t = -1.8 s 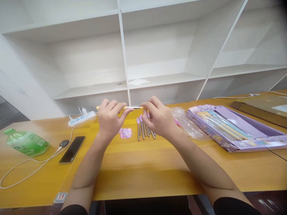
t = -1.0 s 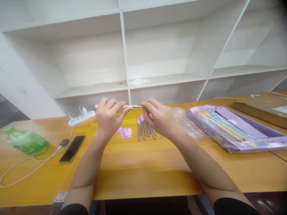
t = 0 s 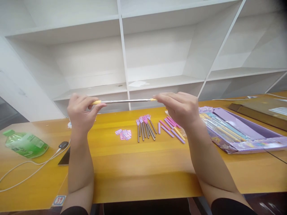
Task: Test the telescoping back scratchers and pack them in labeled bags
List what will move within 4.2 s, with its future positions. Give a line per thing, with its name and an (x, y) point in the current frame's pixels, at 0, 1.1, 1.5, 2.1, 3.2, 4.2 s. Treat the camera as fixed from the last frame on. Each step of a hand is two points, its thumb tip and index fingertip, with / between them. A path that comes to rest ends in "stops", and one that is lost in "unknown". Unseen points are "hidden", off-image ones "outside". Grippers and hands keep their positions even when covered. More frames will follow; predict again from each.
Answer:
yellow telescoping back scratcher: (121, 101) (135, 93) (134, 90) (135, 91) (136, 92) (134, 95)
left hand: (105, 101)/(100, 105) (71, 103)/(65, 105) (76, 103)/(70, 105) (70, 107)/(69, 106) (88, 106)/(84, 107) (101, 108)/(98, 109)
right hand: (167, 97)/(153, 99) (225, 74)/(212, 80) (219, 76)/(210, 74) (213, 82)/(206, 77) (205, 82)/(196, 81) (193, 86)/(184, 83)

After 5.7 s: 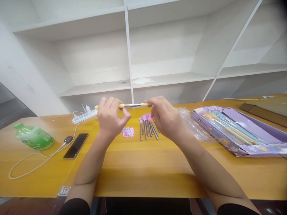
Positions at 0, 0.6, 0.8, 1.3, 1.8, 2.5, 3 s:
yellow telescoping back scratcher: (126, 106) (125, 106) (124, 106) (125, 105) (123, 100) (131, 94) (150, 87)
left hand: (122, 109)/(122, 110) (121, 110)/(121, 111) (121, 109)/(122, 111) (121, 109)/(121, 111) (106, 105)/(103, 107) (99, 102)/(94, 105) (72, 104)/(66, 105)
right hand: (158, 109)/(142, 103) (156, 111)/(143, 106) (156, 111)/(142, 106) (157, 108)/(147, 105) (171, 101)/(161, 99) (187, 92)/(182, 89) (249, 78)/(241, 72)

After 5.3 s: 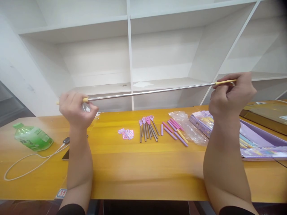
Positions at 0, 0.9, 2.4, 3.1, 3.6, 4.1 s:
yellow telescoping back scratcher: (148, 91) (132, 103) (140, 113) (134, 112) stops
clear plastic bag: hidden hidden hidden hidden (193, 128) (202, 104)
left hand: (91, 103)/(86, 104) (105, 109)/(107, 112) (139, 118)/(133, 121) (136, 114)/(133, 118) (138, 116)/(135, 119) (137, 116)/(134, 120)

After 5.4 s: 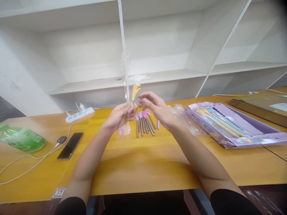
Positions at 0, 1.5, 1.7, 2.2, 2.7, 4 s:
yellow telescoping back scratcher: (130, 109) (130, 132) (129, 132) (125, 131) (141, 113) (126, 102)
clear plastic bag: (126, 87) (76, 101) (77, 101) (88, 100) (107, 78) (80, 72)
left hand: (133, 103)/(127, 114) (90, 91)/(99, 106) (91, 90)/(96, 107) (96, 90)/(108, 108) (119, 103)/(126, 100) (115, 93)/(114, 93)
right hand: (141, 98)/(141, 98) (118, 129)/(122, 134) (116, 129)/(118, 130) (115, 129)/(120, 125) (131, 111)/(137, 111) (132, 106)/(139, 106)

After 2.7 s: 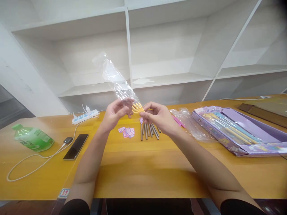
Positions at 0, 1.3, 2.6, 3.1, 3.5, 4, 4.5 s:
yellow telescoping back scratcher: (148, 116) (133, 105) (134, 103) (127, 99) (126, 101) (125, 98) (127, 96)
clear plastic bag: (117, 82) (91, 76) (113, 89) (108, 95) (118, 95) (123, 97) (124, 91)
left hand: (127, 106)/(133, 102) (123, 96)/(122, 96) (127, 97)/(134, 97) (119, 95)/(119, 94) (135, 102)/(135, 102) (138, 104)/(138, 106) (143, 113)/(144, 114)
right hand: (138, 114)/(143, 114) (139, 109)/(145, 109) (141, 109)/(150, 107) (149, 109)/(149, 106) (149, 107)/(151, 113) (143, 117)/(149, 114) (140, 118)/(144, 118)

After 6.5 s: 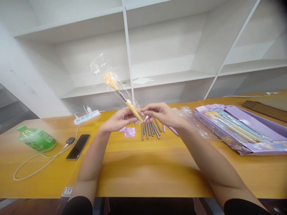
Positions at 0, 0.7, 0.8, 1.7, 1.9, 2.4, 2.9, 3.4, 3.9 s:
yellow telescoping back scratcher: (125, 100) (133, 117) (132, 119) (129, 124) (128, 130) (124, 136) (126, 136) stops
clear plastic bag: (119, 91) (132, 113) (131, 116) (129, 121) (127, 127) (124, 132) (126, 131) stops
small pink label: hidden hidden hidden hidden hidden hidden hidden (132, 129) (134, 117)
left hand: (139, 120)/(144, 117) (128, 107)/(127, 93) (124, 102)/(118, 85) (117, 100)/(118, 102) (115, 98)/(116, 101) (117, 108)/(123, 112) (122, 111)/(124, 111) (123, 111)/(126, 113) (124, 109)/(128, 112)
right hand: (142, 113)/(141, 116) (133, 125)/(137, 124) (131, 128)/(136, 127) (129, 132)/(134, 133) (129, 140)/(132, 138) (134, 129)/(130, 127) (131, 133)/(129, 128) (131, 130)/(131, 126) (133, 113)/(134, 113)

